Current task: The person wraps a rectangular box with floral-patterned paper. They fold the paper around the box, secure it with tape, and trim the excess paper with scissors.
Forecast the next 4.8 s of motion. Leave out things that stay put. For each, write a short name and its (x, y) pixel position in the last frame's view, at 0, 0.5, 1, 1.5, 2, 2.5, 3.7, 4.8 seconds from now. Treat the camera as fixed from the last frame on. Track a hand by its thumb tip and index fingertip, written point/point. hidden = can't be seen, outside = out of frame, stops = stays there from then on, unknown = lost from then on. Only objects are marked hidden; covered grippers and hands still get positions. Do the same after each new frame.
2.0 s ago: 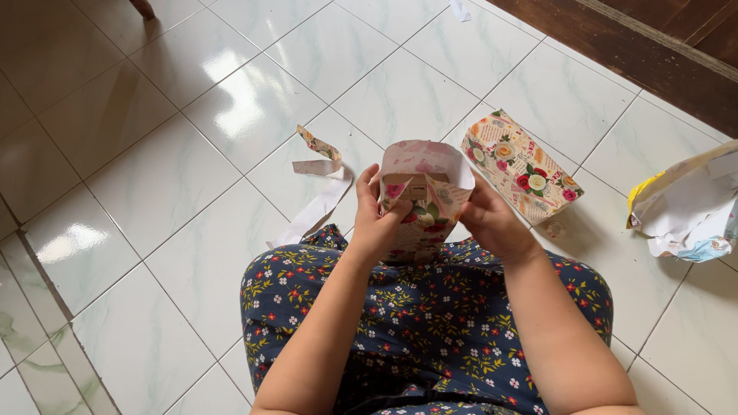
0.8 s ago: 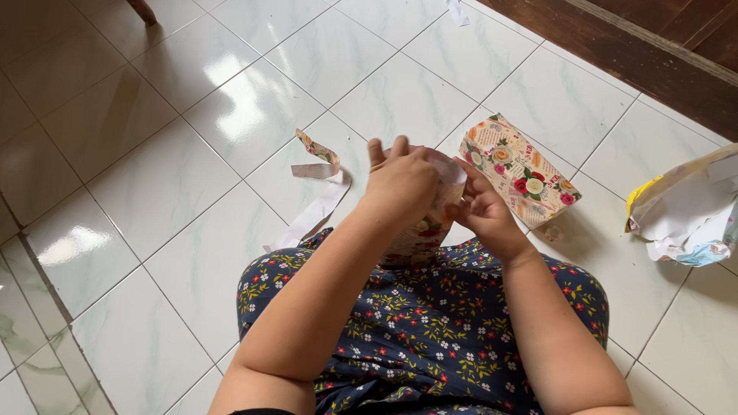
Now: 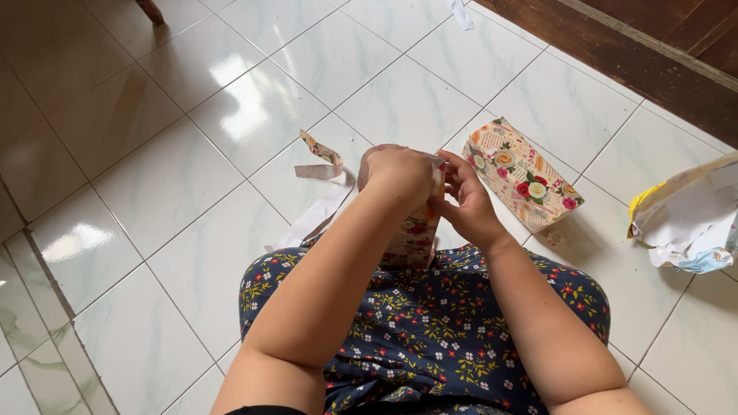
partly wrapped floral box with open end: (415, 219) (415, 216) (419, 215) (420, 214) (418, 213) (418, 211) (403, 193) (410, 202)
left hand: (419, 200)/(420, 185) (410, 198)/(417, 181) (414, 198)/(419, 183) (422, 192)/(424, 175) (412, 198)/(415, 200) (415, 196)/(413, 187) (413, 245)/(419, 208) (379, 201)/(358, 190)
right hand: (428, 200)/(440, 155) (426, 193)/(447, 174) (432, 191)/(449, 165) (437, 191)/(450, 161) (440, 186)/(456, 153) (438, 186)/(459, 150) (423, 183)/(429, 152) (414, 207)/(468, 152)

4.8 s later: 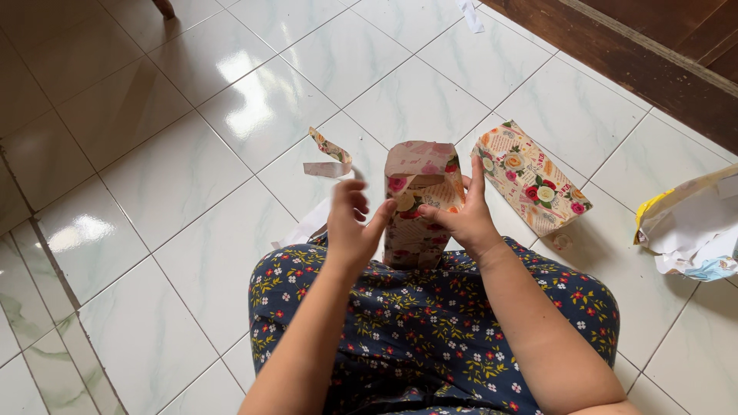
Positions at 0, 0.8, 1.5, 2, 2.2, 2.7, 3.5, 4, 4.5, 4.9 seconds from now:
partly wrapped floral box with open end: (420, 205) (420, 207) (421, 206) (422, 205) (423, 204) (424, 195) stops
left hand: (391, 204)/(370, 192) (393, 195)/(379, 197) (398, 192)/(383, 194) (413, 202)/(388, 202) (416, 200)/(389, 198) (431, 239)/(434, 209) (430, 238)/(433, 202) (432, 235)/(434, 201) (432, 240)/(434, 200) (430, 240)/(433, 202)
right hand: (424, 210)/(479, 157) (423, 211)/(478, 156) (423, 214)/(478, 157) (424, 211)/(481, 154) (425, 207)/(483, 152) (431, 203)/(479, 149) (493, 177)/(500, 156) (495, 162)/(496, 160) (488, 178)/(492, 175) (491, 180)/(493, 178)

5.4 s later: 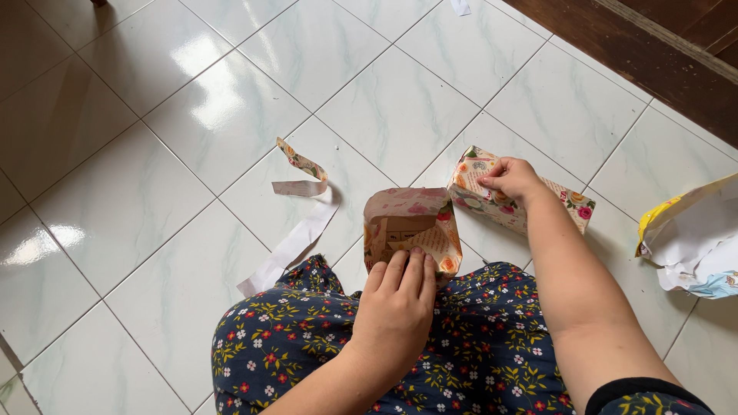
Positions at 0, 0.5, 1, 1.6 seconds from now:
fully wrapped floral gift box: (522, 195) (517, 209) stops
right hand: (484, 182)/(489, 180) (488, 190)/(493, 187) (429, 234)/(431, 227) (441, 248)/(435, 237)

